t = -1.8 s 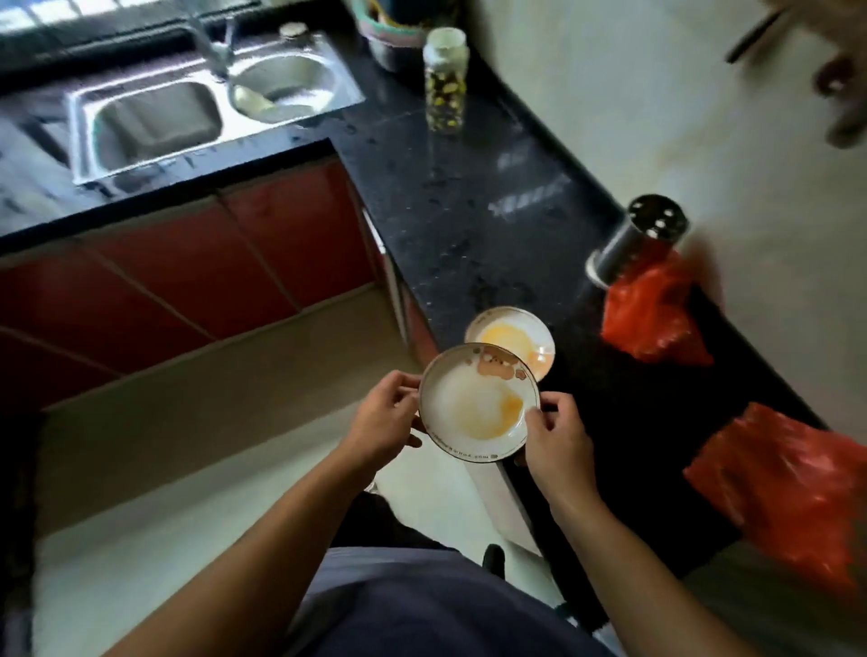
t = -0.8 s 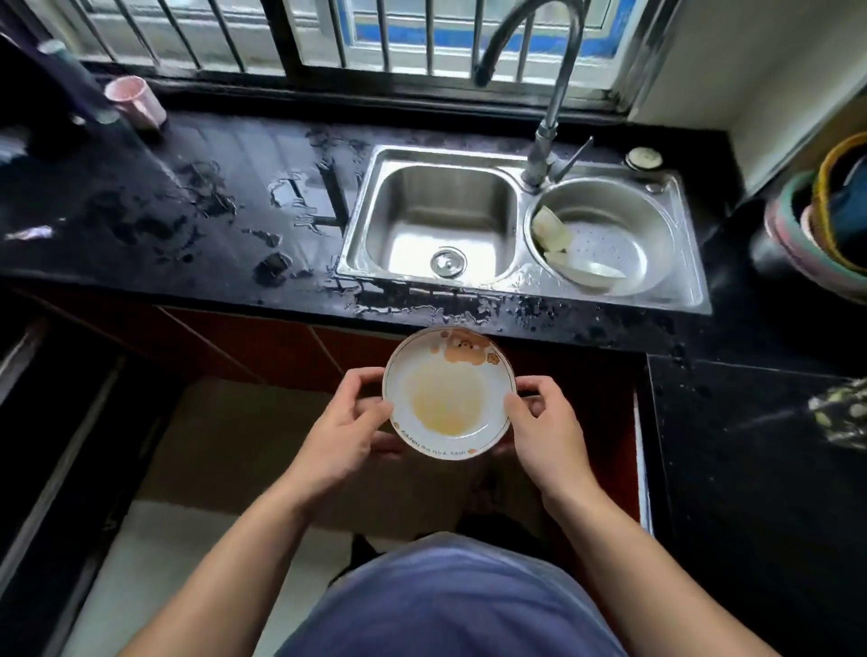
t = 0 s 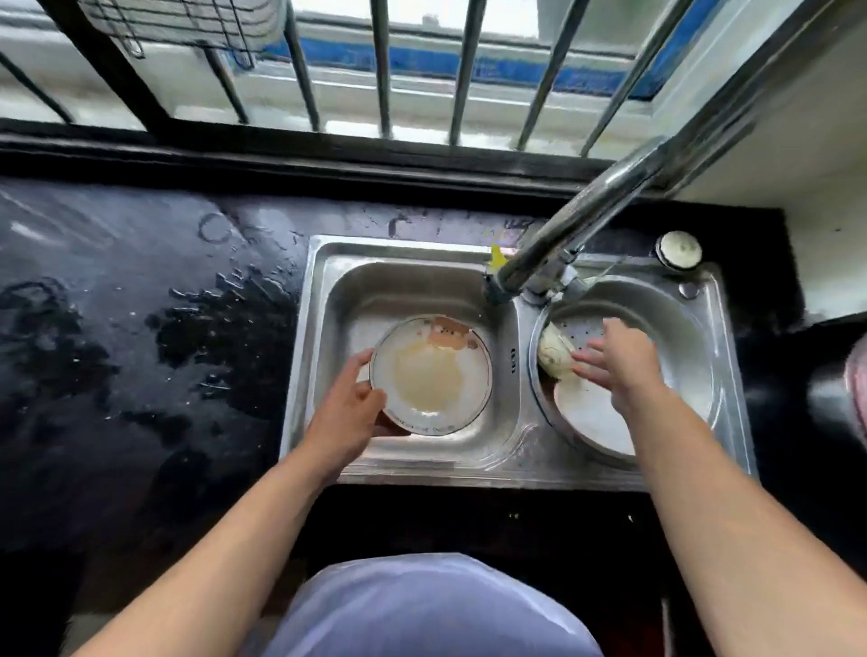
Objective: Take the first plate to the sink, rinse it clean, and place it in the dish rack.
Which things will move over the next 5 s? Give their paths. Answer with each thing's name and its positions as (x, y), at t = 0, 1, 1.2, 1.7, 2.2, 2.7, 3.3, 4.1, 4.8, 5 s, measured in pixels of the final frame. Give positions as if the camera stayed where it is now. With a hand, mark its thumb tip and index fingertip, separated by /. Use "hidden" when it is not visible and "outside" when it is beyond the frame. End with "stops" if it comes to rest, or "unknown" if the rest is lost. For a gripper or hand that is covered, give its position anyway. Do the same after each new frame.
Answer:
small white plate with orange bear print: (431, 375) (446, 356) (443, 361) (431, 366) (435, 372) (432, 363) (422, 365) (426, 395) (451, 379) (455, 382)
left hand: (380, 393)/(382, 353) (401, 392)/(404, 353) (404, 394)/(400, 358) (402, 397)/(394, 366) (415, 396)/(401, 375) (401, 390)/(392, 365) (392, 375)/(382, 360) (402, 400)/(413, 393) (424, 398)/(433, 395) (420, 412)/(440, 406)
right hand: (602, 330)/(590, 334) (573, 312)/(571, 302) (463, 382)/(452, 375) (443, 380)/(449, 374) (415, 378)/(414, 371) (411, 400)/(395, 380) (423, 406)/(415, 393) (430, 393)/(427, 391) (606, 249)/(603, 248) (611, 286)/(629, 261)

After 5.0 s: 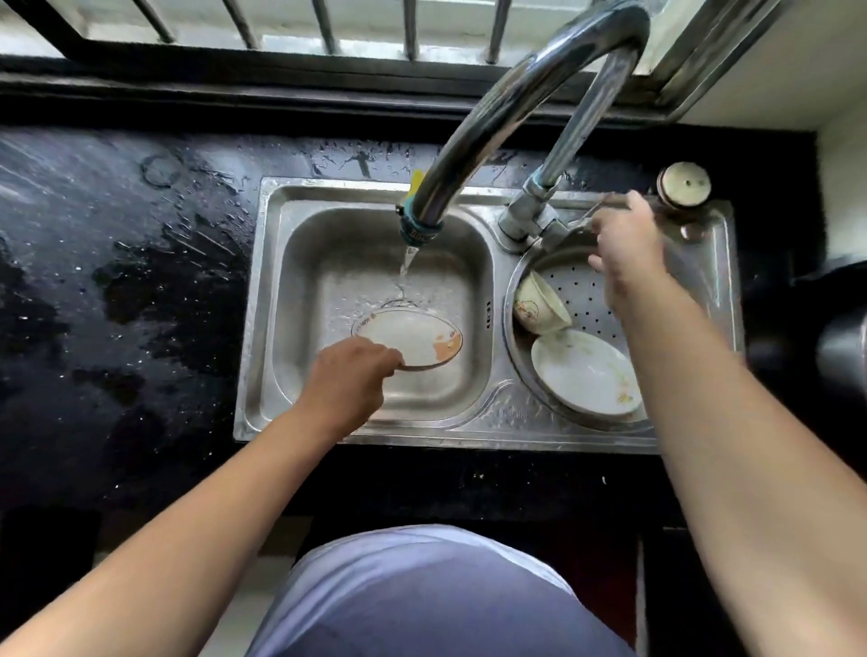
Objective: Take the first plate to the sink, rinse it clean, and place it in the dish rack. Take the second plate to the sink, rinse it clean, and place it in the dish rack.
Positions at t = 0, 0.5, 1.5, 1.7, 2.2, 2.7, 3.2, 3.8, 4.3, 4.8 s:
small white plate with orange bear print: (408, 337) (461, 330) (633, 275) (609, 261) (584, 258) (583, 289) (592, 287) stops
left hand: (375, 370)/(397, 363) (420, 332)/(439, 324) (534, 391)/(528, 384) (533, 414)/(520, 387) (534, 409)/(516, 387) (536, 408)/(520, 387) (536, 407)/(519, 390) (525, 504)/(532, 509) outside outside
right hand: (589, 226)/(617, 196) (518, 312)/(504, 318) (691, 278)/(683, 287) (666, 263)/(660, 267) (641, 245)/(638, 244) (652, 256)/(652, 253) (654, 289)/(658, 298) (676, 615)/(652, 617) outside outside

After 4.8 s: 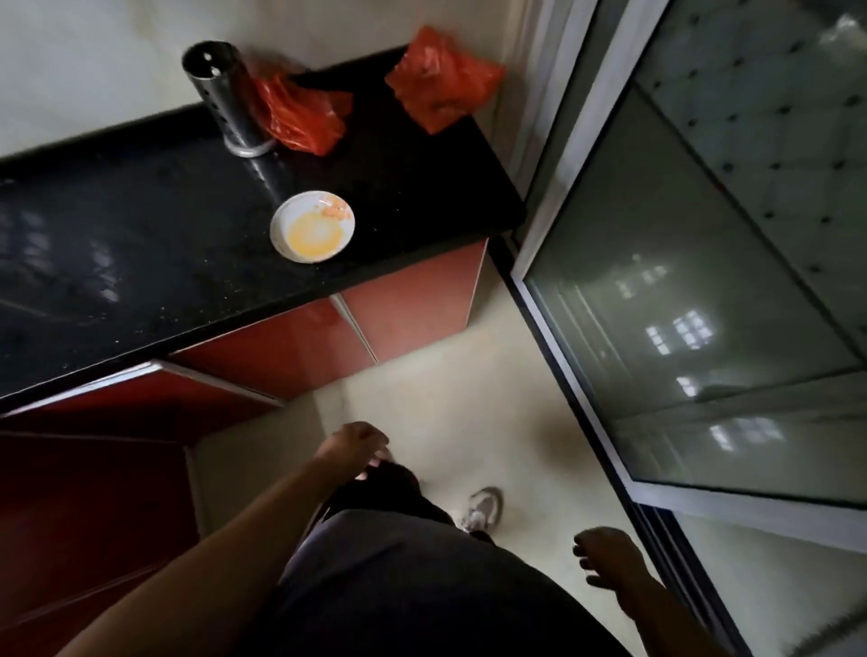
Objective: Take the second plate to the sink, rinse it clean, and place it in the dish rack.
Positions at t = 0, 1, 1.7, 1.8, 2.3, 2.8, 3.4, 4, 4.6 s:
small white plate with orange bear print: (313, 226) (316, 228) (215, 399) (168, 449) outside outside outside outside outside
left hand: (378, 442)/(384, 449) (283, 238)/(282, 248) (222, 446)/(210, 443) (176, 502)/(162, 497) outside outside outside outside outside
right hand: (583, 554)/(585, 552) (346, 192)/(347, 197) (189, 359)/(198, 360) (144, 410)/(153, 409) outside outside outside outside outside

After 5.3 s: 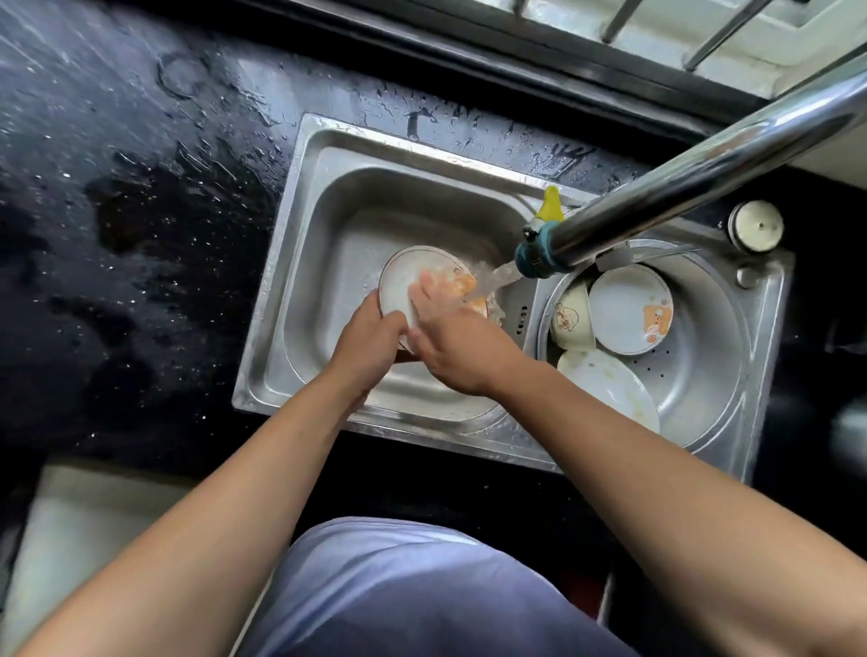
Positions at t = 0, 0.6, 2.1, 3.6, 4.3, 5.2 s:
small white plate with orange bear print: (432, 297) (453, 311) (403, 315) (455, 365) (684, 415) (694, 365)
left hand: (404, 326)/(419, 296) (424, 312)/(439, 303) (380, 347)/(388, 322) (461, 401)/(499, 402) (536, 418)/(548, 417) (496, 468)/(515, 427)
right hand: (413, 329)/(414, 309) (451, 331)/(448, 332) (475, 337)/(469, 293) (501, 340)/(503, 333) (756, 418)/(745, 440) (734, 371)/(751, 349)

